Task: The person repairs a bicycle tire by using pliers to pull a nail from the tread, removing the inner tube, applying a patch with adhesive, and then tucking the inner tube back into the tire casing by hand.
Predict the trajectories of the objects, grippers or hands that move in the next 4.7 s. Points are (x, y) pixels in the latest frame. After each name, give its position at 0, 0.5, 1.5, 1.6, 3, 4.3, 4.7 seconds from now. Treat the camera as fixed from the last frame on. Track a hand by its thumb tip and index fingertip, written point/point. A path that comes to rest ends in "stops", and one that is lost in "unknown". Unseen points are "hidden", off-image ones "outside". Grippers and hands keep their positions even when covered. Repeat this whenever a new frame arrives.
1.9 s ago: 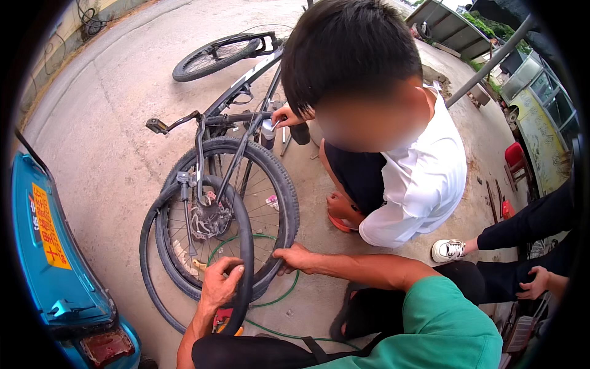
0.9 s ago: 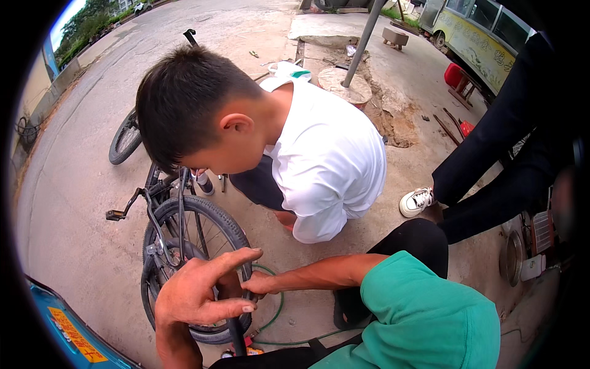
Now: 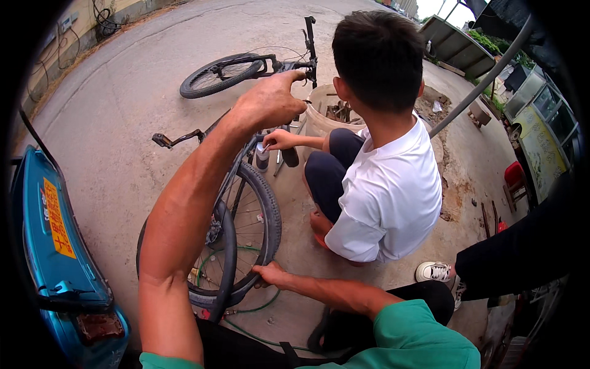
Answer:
black knobby bicycle tire: (272, 235) (275, 235) (281, 220) (275, 229) (267, 246) stops
left hand: (298, 106)/(296, 75) (300, 111)/(309, 86) (257, 164)/(253, 148) (247, 183)/(246, 170) (230, 282)/(236, 272) (233, 283)/(238, 271) (226, 281)/(228, 274)

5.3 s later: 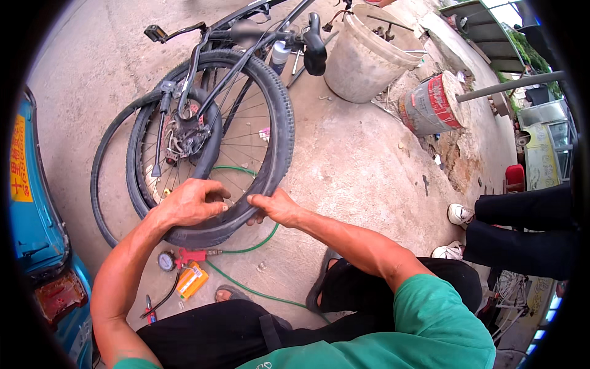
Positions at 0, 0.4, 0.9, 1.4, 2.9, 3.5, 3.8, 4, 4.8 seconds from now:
yellow and green pliers: hidden hidden hidden (452, 25) (182, 186) (197, 184) (197, 181) (201, 180) (204, 181)
left hand: (221, 211)/(225, 196) (249, 129)/(253, 119) (280, 96)/(281, 89) outside (176, 157)/(183, 149) (160, 157)/(186, 146) (160, 152)/(188, 142) (160, 150)/(189, 141) (159, 149)/(193, 143)

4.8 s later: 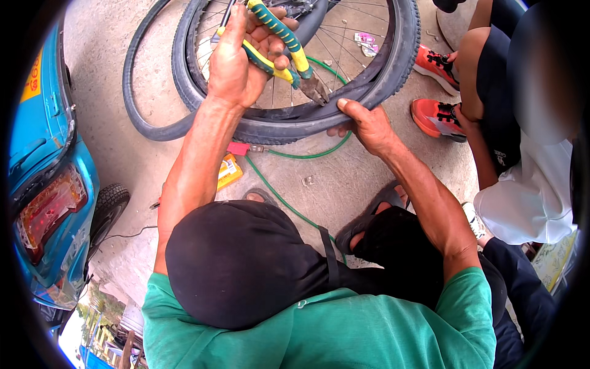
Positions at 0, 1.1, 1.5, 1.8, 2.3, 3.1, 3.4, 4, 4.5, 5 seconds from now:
yellow and green pliers: (286, 59) (277, 59) (274, 60) (278, 57) (273, 68) (278, 65) (278, 66) (258, 83) (207, 166) (218, 174)
left hand: (225, 10)/(276, 13) (216, 14)/(260, 17) (213, 17)/(259, 18) (219, 15)/(270, 11) (254, 41)/(265, 14) (254, 38)/(270, 4) (255, 37)/(274, 2) (220, 59)/(257, 23) (220, 174)/(236, 165) (244, 195)/(237, 180)

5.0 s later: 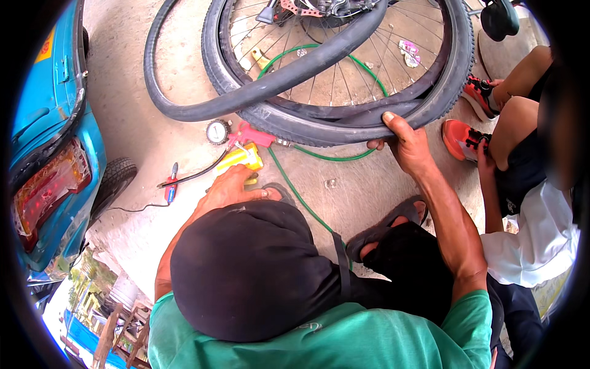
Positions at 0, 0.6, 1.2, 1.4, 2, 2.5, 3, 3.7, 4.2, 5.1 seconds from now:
black knobby bicycle tire: (435, 100) (435, 102) (434, 105) (433, 104) (431, 103) (428, 102) (409, 100) (403, 100) (405, 100) (425, 89)
yellow and green pliers: (236, 162) (240, 182) stops
screwdriver with yellow and black handle: (262, 60) (268, 60) (364, 188) (397, 161) (398, 141) (398, 142) (427, 165) (428, 168) (425, 195) (431, 198)
left hand: (261, 189)/(255, 171) (282, 102)/(289, 89) (341, 194)/(354, 184) (371, 170)/(379, 158) (364, 139)/(366, 105) (352, 141)/(361, 110) (359, 129)/(361, 123) (376, 123)/(380, 119) (385, 123)/(384, 117) (394, 127)/(384, 101)
right hand: (386, 114)/(374, 115) (382, 115)/(370, 118) (382, 114)/(368, 116) (382, 112)/(370, 114) (380, 110)/(378, 130) (380, 103)/(375, 128) (423, 109)/(371, 130) (388, 156)/(371, 159) (387, 146)/(368, 148) (399, 124)/(387, 133)

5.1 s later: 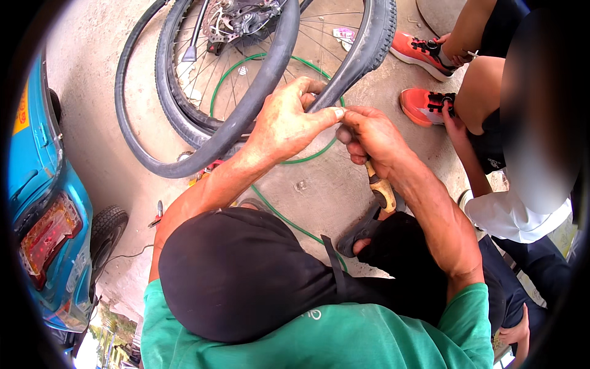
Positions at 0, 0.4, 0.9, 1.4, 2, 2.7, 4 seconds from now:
black knobby bicycle tire: (355, 66) (369, 69) (374, 62) (381, 69) (374, 72) (372, 80) (349, 72)
screwdriver with yellow and black handle: (372, 171) (388, 171) (388, 179) (376, 171) (361, 157) stops
left hand: (333, 114)/(320, 92) (338, 136)/(332, 99) (351, 170)/(342, 109) (345, 167)/(344, 124) (315, 129)/(320, 114) (317, 97)/(320, 86) (334, 111)/(336, 92)
right hand: (341, 110)/(331, 122) (354, 101)/(348, 124) (344, 92)/(352, 125) (349, 103)/(352, 128) (338, 98)/(336, 123) (336, 100)/(330, 120) (350, 113)/(337, 119)

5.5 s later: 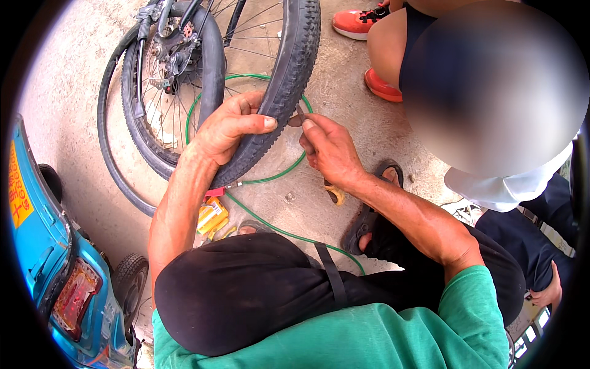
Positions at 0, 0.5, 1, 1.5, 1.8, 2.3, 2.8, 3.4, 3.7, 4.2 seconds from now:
black knobby bicycle tire: (288, 83) (287, 76) (288, 64) (304, 54) (310, 53) (310, 64) (310, 64) (307, 73) stops
screwdriver with yellow and black handle: (323, 171) (313, 131) (303, 109) (360, 162) (353, 167) (345, 167) (337, 166) (342, 165) stops
left hand: (272, 126)/(287, 106) (281, 127)/(285, 102) (285, 128)/(272, 99) (301, 149)/(282, 102) (305, 152)/(286, 108) (288, 135)/(280, 114) (278, 132)/(275, 117) (261, 100)/(266, 88) stops
right hand: (304, 123)/(290, 124) (304, 117)/(302, 124) (299, 106)/(303, 115) (285, 89)/(303, 119) (291, 90)/(304, 119) (289, 95)/(298, 123) (287, 96)/(297, 125) (283, 96)/(290, 121) (282, 99)/(294, 124) (281, 99)/(294, 124)

